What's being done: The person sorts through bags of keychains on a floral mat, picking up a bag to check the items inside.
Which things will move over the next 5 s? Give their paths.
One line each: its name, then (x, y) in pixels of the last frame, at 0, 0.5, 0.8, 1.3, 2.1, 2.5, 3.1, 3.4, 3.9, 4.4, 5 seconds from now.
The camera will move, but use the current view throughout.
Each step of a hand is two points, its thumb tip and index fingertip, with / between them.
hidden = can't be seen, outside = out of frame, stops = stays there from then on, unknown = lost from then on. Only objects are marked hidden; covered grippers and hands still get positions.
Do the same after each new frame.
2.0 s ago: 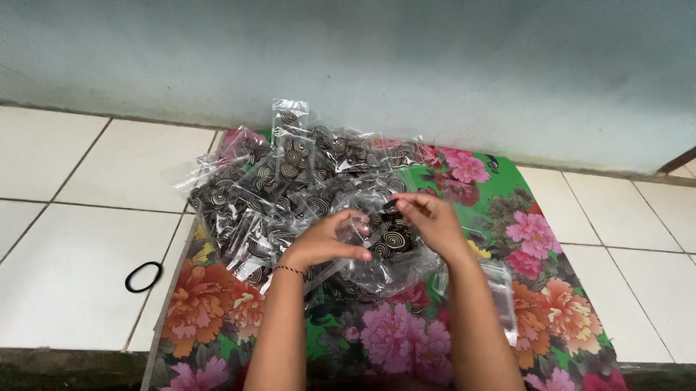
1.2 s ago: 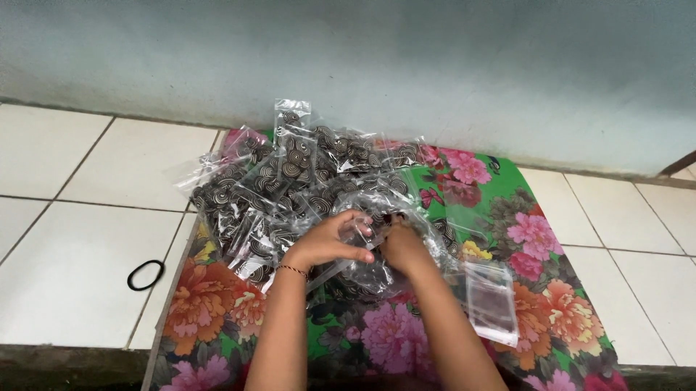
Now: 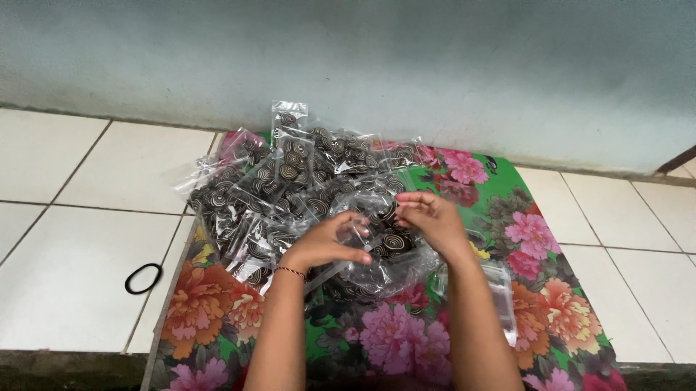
small clear zip bag: (339, 254) (340, 254) (343, 251) (346, 241) (351, 224) (364, 196) (346, 210) (359, 224) (361, 228) (352, 227) (359, 232)
dark spiral disc: (393, 212) (381, 221) (366, 226) (332, 274) (347, 260) (357, 231) hidden hidden hidden hidden hidden
dark spiral disc: hidden hidden hidden hidden hidden hidden hidden hidden hidden (396, 220) (401, 204)
left hand: (370, 267)/(367, 226) (366, 269)/(365, 226) (366, 270)/(364, 227) (382, 219)/(345, 201) (353, 187)/(325, 187) (369, 237)/(366, 208) (340, 233)/(343, 209) (340, 238)/(352, 226) (337, 238)/(354, 235) (326, 232)/(343, 231) (332, 245)/(348, 241)
right hand: (405, 214)/(401, 198) (397, 219)/(388, 205) (384, 224)/(378, 200) (389, 207)/(381, 214) (369, 238)/(364, 234) (391, 210)/(384, 209) (395, 232)/(389, 227) (387, 234)/(391, 225) (389, 235)/(392, 238) (398, 227)/(397, 219) (411, 206)/(406, 200)

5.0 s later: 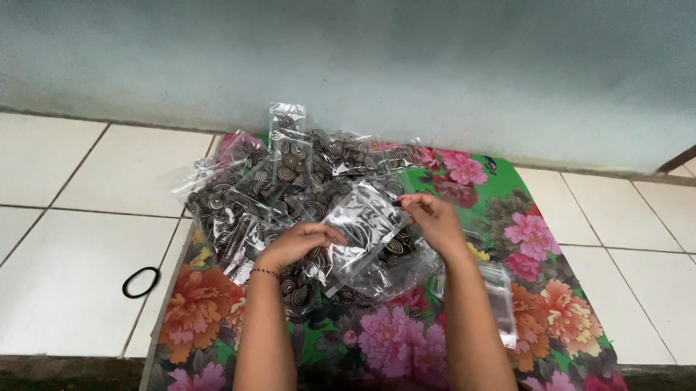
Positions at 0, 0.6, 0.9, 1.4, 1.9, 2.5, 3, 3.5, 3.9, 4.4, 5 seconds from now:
small clear zip bag: (357, 231) (354, 244) (357, 234) (361, 231) (357, 221) (356, 218) (353, 224) (349, 228) (352, 228) (359, 206) (359, 208)
dark spiral disc: (398, 203) (379, 233) (377, 234) (370, 238) (369, 229) (366, 229) (363, 235) (357, 236) (355, 235) hidden hidden
left hand: (330, 244)/(346, 241) (331, 245)/(344, 232) (334, 239)/(336, 216) (330, 228)/(325, 199) (330, 219)/(309, 180) (321, 210)/(298, 181) (323, 214)/(306, 191) (321, 212)/(305, 187) (322, 214)/(310, 191) (321, 214)/(312, 194) (317, 212)/(307, 206)
right hand: (408, 205)/(403, 199) (390, 224)/(383, 240) (387, 238)/(389, 230) (382, 236)/(381, 237) (387, 228)/(388, 225) (386, 235)/(386, 229) (377, 243)/(374, 235) (379, 246)/(366, 239) (384, 246)/(369, 239) (383, 231)/(379, 226) (383, 225)/(370, 225)

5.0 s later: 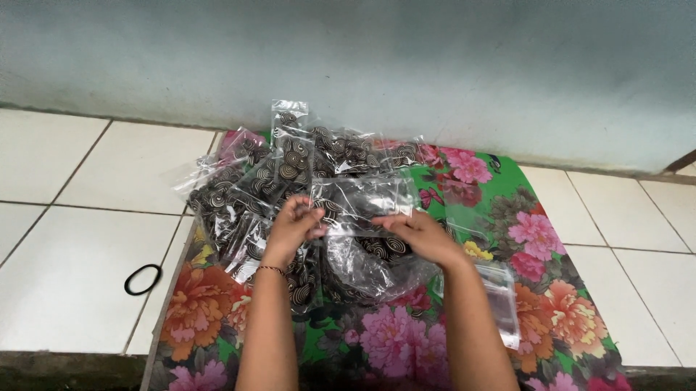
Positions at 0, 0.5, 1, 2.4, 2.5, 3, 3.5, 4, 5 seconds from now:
small clear zip bag: (361, 206) (362, 209) (358, 203) (358, 210) (359, 206) (348, 207) (348, 214) (360, 207) (377, 207)
dark spiral disc: (324, 211) (322, 201) (326, 195) (324, 205) (321, 199) (311, 202) hidden hidden hidden
left hand: (319, 210)/(309, 204) (331, 208)/(312, 204) (322, 204)/(316, 211) (332, 216)/(325, 205) (327, 210)/(319, 203) (322, 206)/(303, 200) (377, 255)/(362, 186) (387, 239)/(358, 178) (403, 243)/(378, 177)
right hand: (386, 223)/(372, 223) (374, 222)/(367, 217) (377, 227)/(365, 221) (387, 225)/(383, 239) (390, 216)/(383, 225) (402, 210)/(381, 204) (391, 221)/(376, 220) (399, 237)/(397, 230) (417, 217)/(413, 217)

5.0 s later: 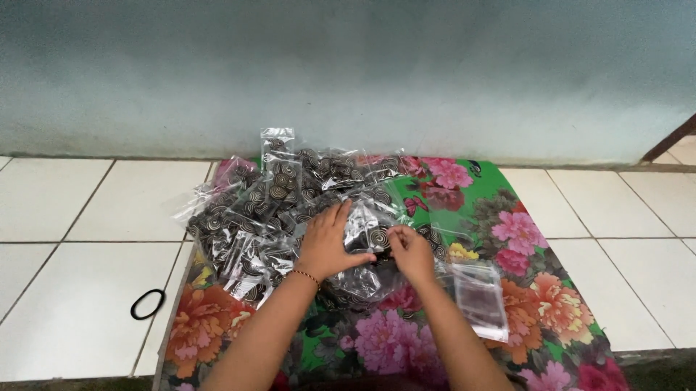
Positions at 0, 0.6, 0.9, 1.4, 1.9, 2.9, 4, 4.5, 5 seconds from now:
dark spiral disc: (380, 237) (392, 233) (386, 232) (376, 235) (365, 238) (351, 236) (339, 236) (337, 235) (335, 240)
left hand: (376, 262)/(349, 202) (374, 261)/(347, 202) (374, 265)/(351, 203) (374, 267)/(355, 204) (375, 269)/(357, 206) (368, 246)/(351, 197) (309, 239)/(309, 222) (308, 240)/(309, 223) (318, 242)/(319, 222)
right hand: (391, 235)/(389, 236) (405, 228)/(403, 225) (398, 234)/(399, 224) (394, 243)/(391, 224) (377, 249)/(383, 233) (372, 252)/(375, 235) (374, 259)/(363, 240) (373, 267)/(357, 232) (378, 262)/(356, 242)

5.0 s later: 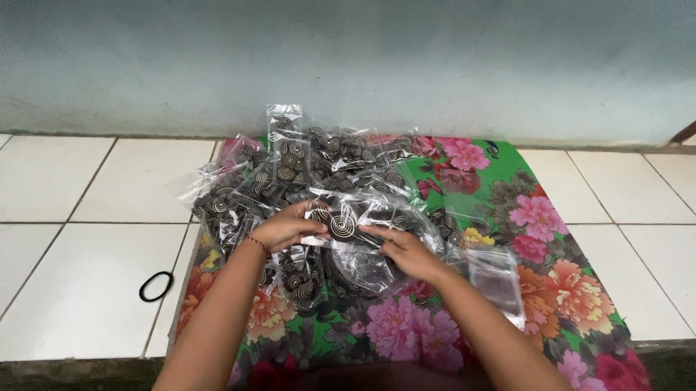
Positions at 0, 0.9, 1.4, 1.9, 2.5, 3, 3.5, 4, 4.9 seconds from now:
dark spiral disc: (319, 216) (311, 222) (307, 223) (299, 221) (302, 222) (301, 222) (302, 221) (303, 222) (311, 223)
dark spiral disc: (343, 226) (335, 221) (330, 221) (323, 220) (325, 220) (324, 219) (326, 220) (326, 219) (334, 221)
dark spiral disc: hidden hidden hidden (398, 226) (397, 226) (399, 218) (400, 221) (401, 219) (416, 220)
left hand: (325, 227)/(326, 206) (326, 208)/(321, 206) (321, 207)/(315, 205) (313, 206)/(307, 202) (314, 206)/(309, 203) (313, 206)/(308, 202) (313, 206)/(308, 202) (315, 206)/(309, 203) (324, 206)/(319, 200)
right hand: (388, 250)/(365, 229) (392, 229)/(407, 201) (486, 370)/(464, 371) (398, 250)/(396, 246) (397, 229)/(397, 226) (415, 218)/(413, 208) (412, 218)/(411, 212) (416, 216)/(412, 211) (430, 219)/(420, 218)

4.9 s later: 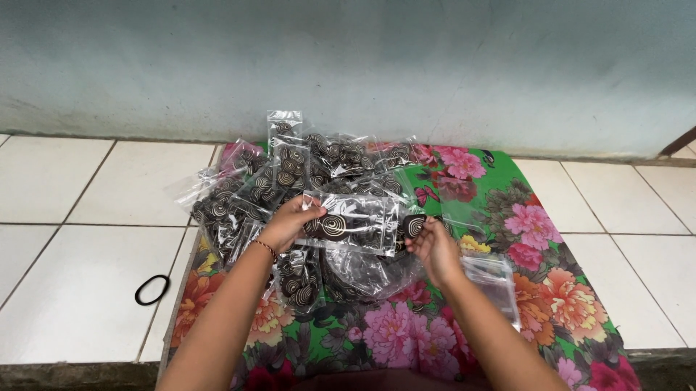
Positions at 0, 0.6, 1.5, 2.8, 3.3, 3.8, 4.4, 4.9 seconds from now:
dark spiral disc: (414, 226) (405, 227) (406, 233) (398, 227) (385, 223) (365, 228) (356, 223) (352, 223)
left hand: (324, 211)/(319, 205) (363, 218)/(349, 191) (358, 215)/(345, 190) (369, 231)/(348, 191) (370, 237)/(350, 192) (374, 247)/(356, 196) (372, 251)/(357, 197) (336, 228)/(325, 176)
right hand: (428, 225)/(418, 224) (419, 229)/(408, 225) (417, 229)/(409, 223) (408, 227)/(405, 219) (393, 244)/(401, 218) (383, 241)/(380, 226) (381, 249)/(365, 230) (381, 253)/(365, 233)

